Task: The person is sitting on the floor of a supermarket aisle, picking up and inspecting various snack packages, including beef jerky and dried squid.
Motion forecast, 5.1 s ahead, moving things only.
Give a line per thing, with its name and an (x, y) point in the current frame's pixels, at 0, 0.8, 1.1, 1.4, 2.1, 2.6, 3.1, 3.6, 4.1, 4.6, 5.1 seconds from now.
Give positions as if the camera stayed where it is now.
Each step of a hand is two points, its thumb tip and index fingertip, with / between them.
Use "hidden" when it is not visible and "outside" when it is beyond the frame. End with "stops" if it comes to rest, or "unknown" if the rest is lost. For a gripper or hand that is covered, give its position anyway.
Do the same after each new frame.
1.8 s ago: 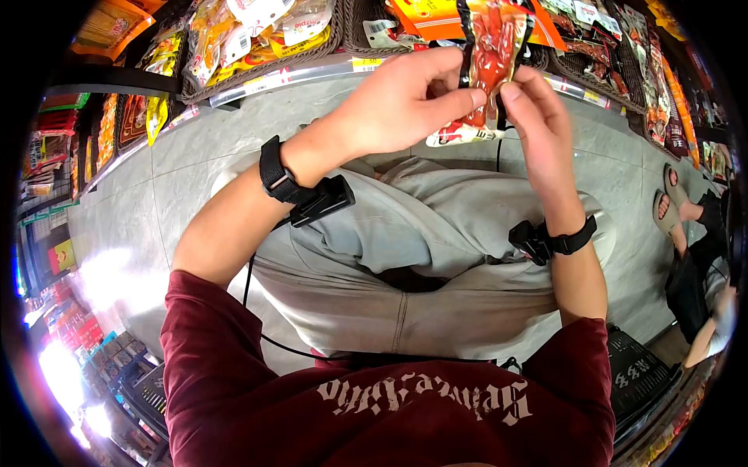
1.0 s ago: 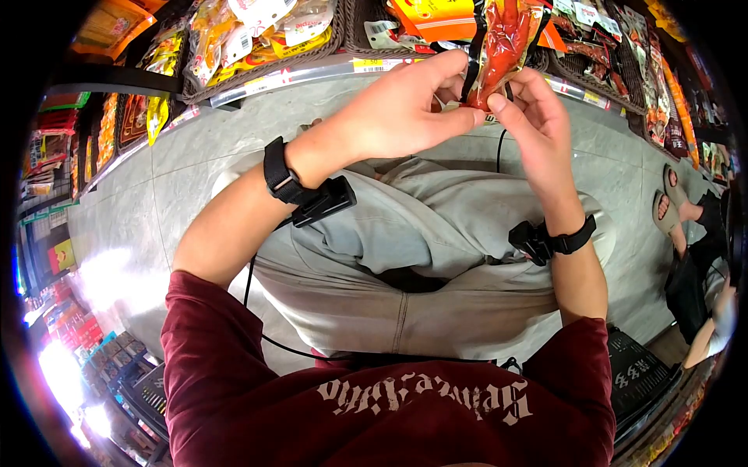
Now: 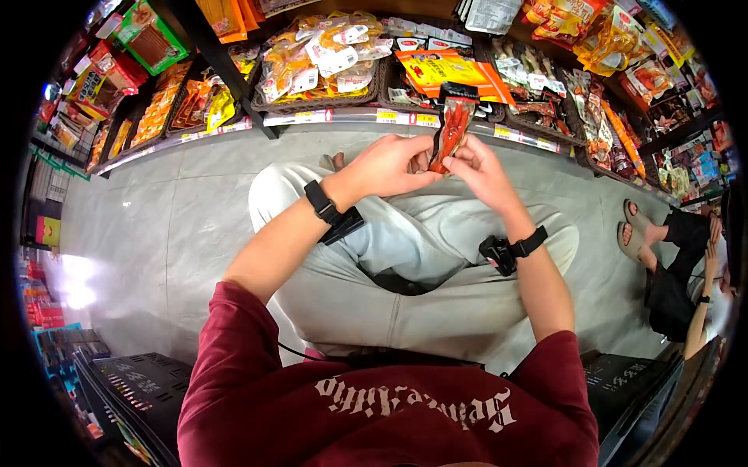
vacuum-packed red meat snack with black border and white tab: (451, 131) (414, 119) (384, 110) (383, 124) (404, 130) (395, 85) stops
vacuum-packed red meat snack with black border and white tab: hidden hidden hidden hidden hidden hidden hidden hidden (581, 68) (372, 130) (388, 116)
left hand: (434, 179)/(427, 163) (404, 177)/(398, 158) (391, 158)/(386, 138) (380, 166)/(381, 154) (373, 150)/(367, 149) (368, 122)/(374, 97) (360, 115)/(371, 111) (357, 113)/(365, 115) (353, 106)/(364, 109) (346, 79)/(380, 111) (349, 110)/(365, 102)
right hand: (442, 160)/(439, 150) (408, 150)/(402, 142) (388, 138)/(388, 132) (383, 148)/(385, 142) (388, 156)/(388, 136) (410, 121)/(416, 98) (525, 102)/(529, 102) (523, 117)/(524, 112) (582, 79)/(581, 77) (433, 150)/(428, 145) (441, 107)/(441, 98)

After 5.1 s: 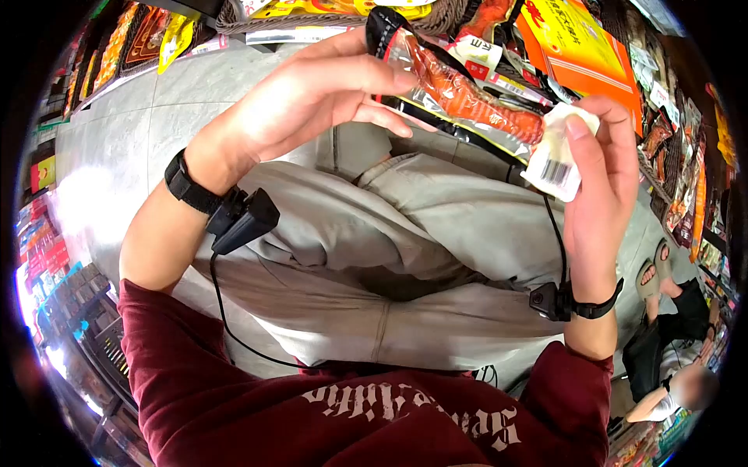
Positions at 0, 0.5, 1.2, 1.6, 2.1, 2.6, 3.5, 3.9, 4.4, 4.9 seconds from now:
vacuum-packed red meat snack with black border and white tab: (470, 103) (468, 92) (455, 105) (460, 105) (450, 105) (443, 112) (454, 125) (463, 147) stops
left hand: (389, 75)/(428, 50) (401, 88)/(423, 66) (400, 164)/(418, 131) (401, 152)/(418, 134) (392, 153)/(408, 137) (398, 130)/(415, 96) (434, 136)/(450, 98) (448, 179)/(471, 123) (447, 186)/(471, 129) (447, 155)/(470, 107)
right hand: (570, 127)/(575, 104) (552, 122)/(537, 93) (505, 144)/(513, 103) (520, 138)/(531, 94) (511, 143)/(518, 123) (483, 164)/(492, 116) (466, 173)/(472, 134) (468, 172)/(474, 155) (469, 173)/(479, 166) (472, 167)/(483, 158)

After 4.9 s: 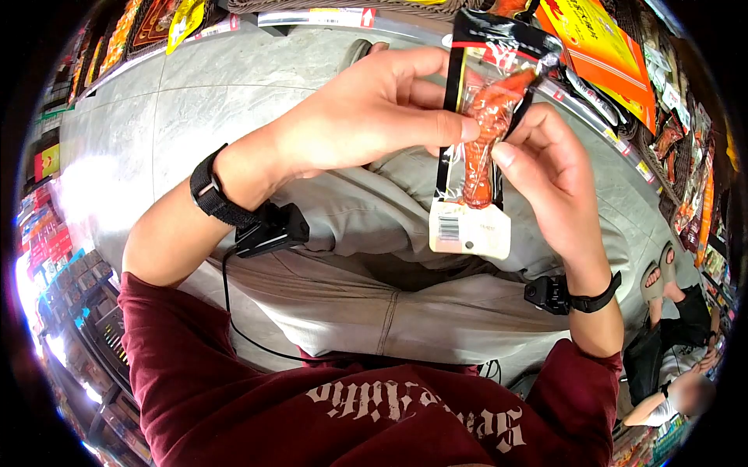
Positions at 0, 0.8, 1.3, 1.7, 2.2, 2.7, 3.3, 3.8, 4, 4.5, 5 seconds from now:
vacuum-packed red meat snack with black border and white tab: (486, 131) (445, 114) (465, 113) (483, 126) (487, 131) (483, 131) (485, 149) stops
left hand: (470, 140)/(492, 95) (456, 99)/(475, 95) (459, 106)/(482, 93) (472, 143)/(495, 117) (467, 170)/(492, 133) (463, 129)/(484, 122) (454, 141)/(482, 126) (481, 183)/(481, 182) (483, 184)/(483, 181) (479, 168)/(481, 173) (466, 175)/(480, 174)
right hand: (492, 155)/(504, 147) (476, 187)/(468, 107) (501, 145)/(504, 114) (487, 157)/(490, 104) (488, 154)/(489, 105) (501, 146)/(494, 92) (492, 173)/(481, 124) (481, 186)/(472, 130) (480, 185)/(478, 120) (476, 187)/(472, 124) (483, 185)/(474, 122)

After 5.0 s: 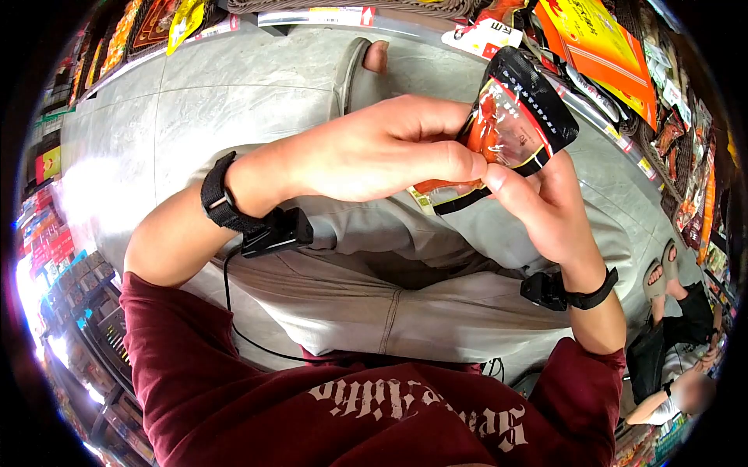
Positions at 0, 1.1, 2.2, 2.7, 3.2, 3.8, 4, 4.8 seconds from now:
vacuum-packed red meat snack with black border and white tab: (486, 148) (482, 146) (484, 140) (482, 140) (477, 136) (484, 128) (481, 128) (473, 130)
left hand: (466, 172)/(480, 172) (464, 181)/(490, 161) (462, 184)/(508, 134) (439, 167)/(492, 126) (434, 165)/(480, 124) (460, 166)/(497, 127) (456, 169)/(497, 131) (427, 122)/(452, 128)
right hand: (483, 182)/(474, 119) (474, 184)/(470, 130) (478, 180)/(476, 112) (478, 182)/(476, 110) (474, 178)/(475, 106) (485, 168)/(476, 123) (484, 167)/(475, 124) (520, 132)/(533, 67)

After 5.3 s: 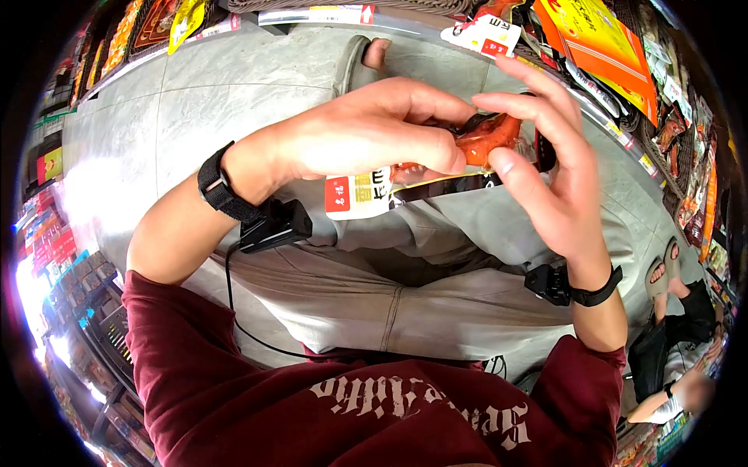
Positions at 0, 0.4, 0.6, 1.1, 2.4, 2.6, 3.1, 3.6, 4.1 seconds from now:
vacuum-packed red meat snack with black border and white tab: (462, 152) (461, 157) (461, 159) (461, 161) (512, 156) (472, 146) (451, 147) (454, 141) (455, 143)
left hand: (452, 178)/(478, 144) (446, 172)/(476, 150) (446, 174)/(474, 153) (450, 177)/(471, 163) (518, 128)/(524, 144) (463, 114)/(478, 132) (433, 122)/(443, 134) (429, 118)/(441, 133) (420, 117)/(444, 130)
right hand: (504, 154)/(489, 103) (486, 165)/(488, 137) (484, 167)/(487, 141) (481, 171)/(487, 145) (579, 159)/(554, 128) (517, 145)/(513, 126) (490, 147)/(486, 132) (487, 144)/(486, 133) (475, 155)/(477, 141)

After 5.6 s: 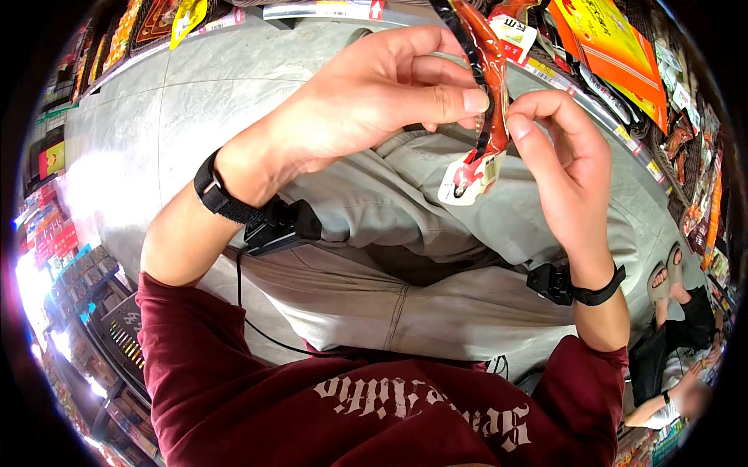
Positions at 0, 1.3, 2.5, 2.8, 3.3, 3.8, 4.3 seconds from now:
vacuum-packed red meat snack with black border and white tab: (493, 93) (491, 105) (499, 102) (501, 105) (502, 98) (499, 106) (494, 109)
left hand: (475, 105)/(491, 67) (480, 137)/(493, 91) (487, 120)/(486, 102) (480, 104)/(481, 104) (469, 96)/(477, 92) (471, 108)/(480, 115) (472, 147)/(479, 123)
right hand: (513, 126)/(508, 120) (505, 139)/(506, 138) (515, 125)/(510, 128) (516, 126)/(514, 132) (520, 120)/(511, 127) (519, 126)/(504, 129) (503, 132)/(499, 133)

